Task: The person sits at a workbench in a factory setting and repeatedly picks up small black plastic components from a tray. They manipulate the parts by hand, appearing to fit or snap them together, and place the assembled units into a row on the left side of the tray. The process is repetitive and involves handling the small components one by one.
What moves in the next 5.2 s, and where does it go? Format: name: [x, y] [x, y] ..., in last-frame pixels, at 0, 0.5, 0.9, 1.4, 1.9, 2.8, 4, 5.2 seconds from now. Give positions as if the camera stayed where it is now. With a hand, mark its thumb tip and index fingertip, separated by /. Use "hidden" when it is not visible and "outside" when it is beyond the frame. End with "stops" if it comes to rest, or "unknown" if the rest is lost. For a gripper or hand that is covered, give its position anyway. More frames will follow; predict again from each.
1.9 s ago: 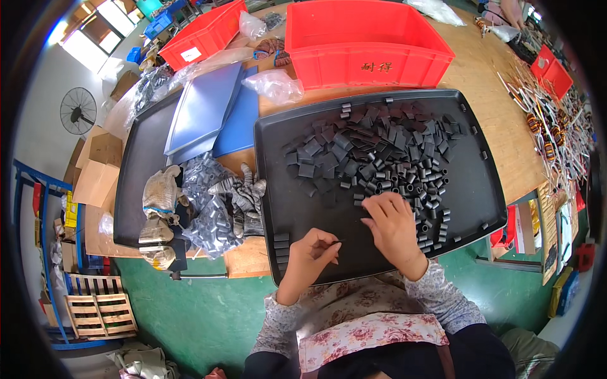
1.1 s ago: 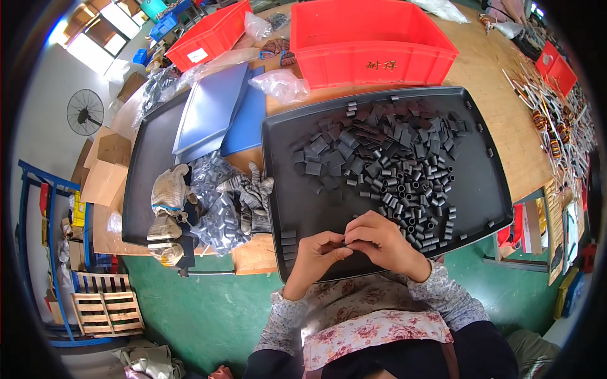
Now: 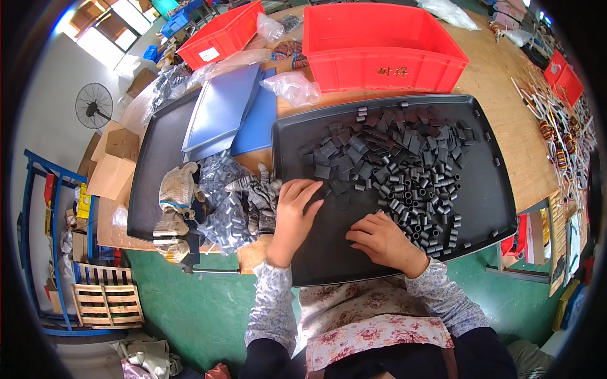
small black plastic sleeve: [323, 191] [338, 218] [352, 237] [354, 237] [352, 243] [345, 244] hidden hidden
small black plastic sleeve: hidden hidden hidden hidden hidden hidden [349, 222] [348, 236]
left hand: [318, 203]/[319, 185] [339, 224]/[331, 222] [352, 243]/[345, 237] [354, 240]/[346, 235] [359, 251]/[352, 244] [353, 247]/[356, 240] [352, 236]/[353, 218] [354, 243]/[355, 235]
right hand: [356, 247]/[351, 237] [364, 233]/[365, 226] [361, 247]/[360, 232] [367, 241]/[365, 234] [361, 235]/[365, 229] [356, 243]/[351, 240] [375, 225]/[370, 210] [357, 234]/[359, 232]

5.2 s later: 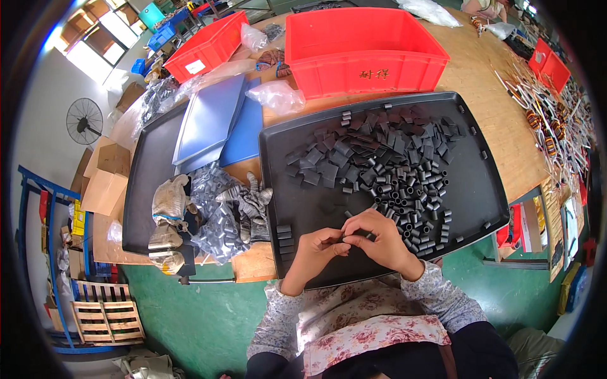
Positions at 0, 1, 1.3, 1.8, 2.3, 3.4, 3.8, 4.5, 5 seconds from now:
small black plastic sleeve: [340, 239] [330, 230] [335, 234] [333, 237] [332, 235] hidden hidden hidden hidden
left hand: [345, 246]/[346, 237] [335, 233]/[331, 228] [338, 238]/[331, 237] [338, 243]/[338, 234] [338, 239]/[338, 229] [347, 236]/[349, 225] [342, 239]/[340, 226] [339, 232]/[339, 220] [346, 237]/[344, 235]
right hand: [348, 236]/[349, 234] [343, 227]/[340, 216] [366, 241]/[357, 231] [354, 220]/[352, 213] [344, 236]/[342, 227] [371, 266]/[374, 253] [369, 271]/[372, 260] [358, 232]/[361, 227] [344, 230]/[346, 227]

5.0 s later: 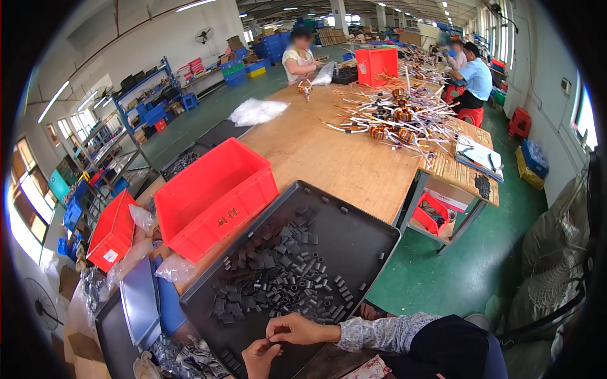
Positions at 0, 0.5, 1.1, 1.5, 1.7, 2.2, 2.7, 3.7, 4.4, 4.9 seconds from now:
small black plastic sleeve: [272, 344] [258, 335] hidden hidden hidden hidden hidden hidden hidden hidden
small black plastic sleeve: hidden hidden hidden hidden hidden hidden [260, 338] [267, 351] [266, 348] hidden
left hand: [277, 344]/[276, 343] [257, 343]/[256, 335] [230, 345]/[225, 340] [233, 325]/[219, 313] [226, 308]/[206, 298] [264, 331]/[247, 312] [266, 341]/[257, 332] [274, 350]/[269, 350] [269, 349]/[270, 345] [219, 338]/[216, 332]
right hand: [272, 339]/[272, 337] [269, 335]/[260, 328] [277, 322]/[265, 315] [278, 319]/[269, 315] [277, 318]/[269, 315] [281, 312]/[271, 310] [279, 324]/[267, 321] [265, 343]/[263, 338] [273, 351]/[261, 345] [287, 370]/[274, 368]

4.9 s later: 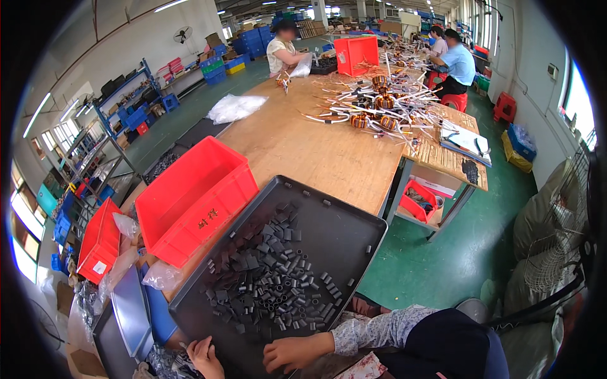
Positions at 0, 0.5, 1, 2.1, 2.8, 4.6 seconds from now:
left hand: [211, 344]/[207, 337] [214, 347]/[211, 344] [265, 343]/[263, 330] [261, 345]/[255, 344] [269, 348]/[268, 347] [256, 342]/[250, 336]
right hand: [282, 371]/[269, 370] [284, 376]/[274, 377] [294, 368]/[283, 364] [275, 345]/[267, 338] [263, 342]/[261, 339] [266, 342]/[258, 331]

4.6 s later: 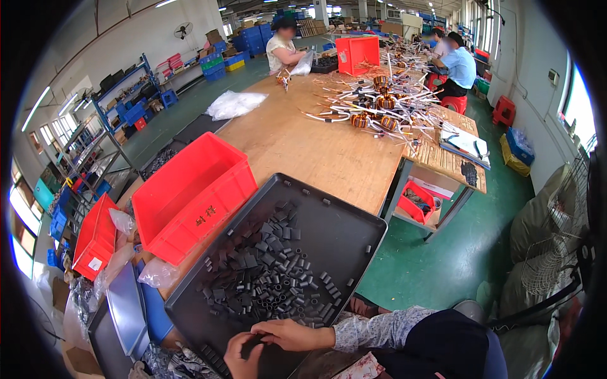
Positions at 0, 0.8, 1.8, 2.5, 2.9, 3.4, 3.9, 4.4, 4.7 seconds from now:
small black plastic sleeve: hidden [276, 348] [267, 344] [260, 349] [264, 346] [263, 350] [263, 350] [258, 347] [255, 348]
small dark cylinder: hidden hidden hidden hidden [263, 334] [266, 344] [269, 345] hidden hidden
left hand: [254, 343]/[247, 337] [287, 348]/[279, 343] [266, 346]/[263, 340] [265, 349]/[263, 348] [277, 349]/[267, 346] [284, 351]/[269, 343] [284, 351]/[270, 343] [274, 350]/[264, 342] [268, 348]/[260, 339]
right hand: [264, 343]/[255, 331] [279, 328]/[271, 320] [271, 347]/[266, 335] [269, 334]/[267, 328] [267, 332]/[265, 328] [269, 342]/[265, 337] [272, 344]/[265, 342] [269, 345]/[260, 339] [269, 350]/[257, 339]

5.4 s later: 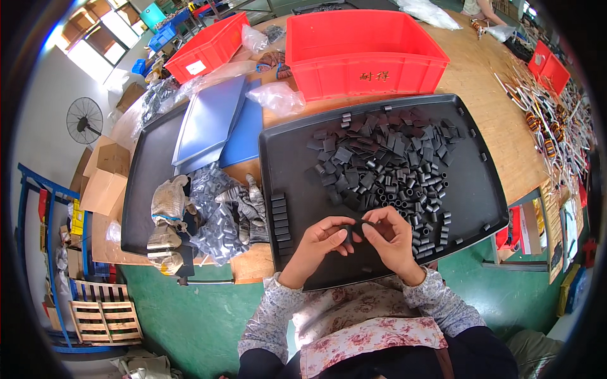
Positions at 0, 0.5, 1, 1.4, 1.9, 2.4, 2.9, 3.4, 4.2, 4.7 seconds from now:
small black plastic sleeve: [347, 233] [346, 233] [342, 229] [276, 186] [277, 190] [277, 190] [277, 190] [277, 190] hidden hidden
small black plastic sleeve: [360, 227] [359, 230] [358, 233] [361, 224] [350, 226] [342, 239] [343, 243] [339, 233] hidden hidden
left hand: [344, 230]/[353, 221] [346, 231]/[347, 224] [343, 230]/[344, 223] [282, 188]/[282, 178] [333, 230]/[330, 215] [347, 246]/[340, 242] [348, 251]/[347, 243] [332, 231]/[336, 221] [271, 193]/[279, 179] [292, 207]/[288, 193]
right hand: [364, 230]/[369, 220] [351, 244]/[351, 221] [352, 239]/[351, 221] [362, 226]/[359, 216] [357, 234]/[358, 218] [365, 278]/[361, 271] [350, 240]/[353, 237] [348, 246]/[346, 228] [347, 257]/[340, 249] [354, 241]/[350, 233]

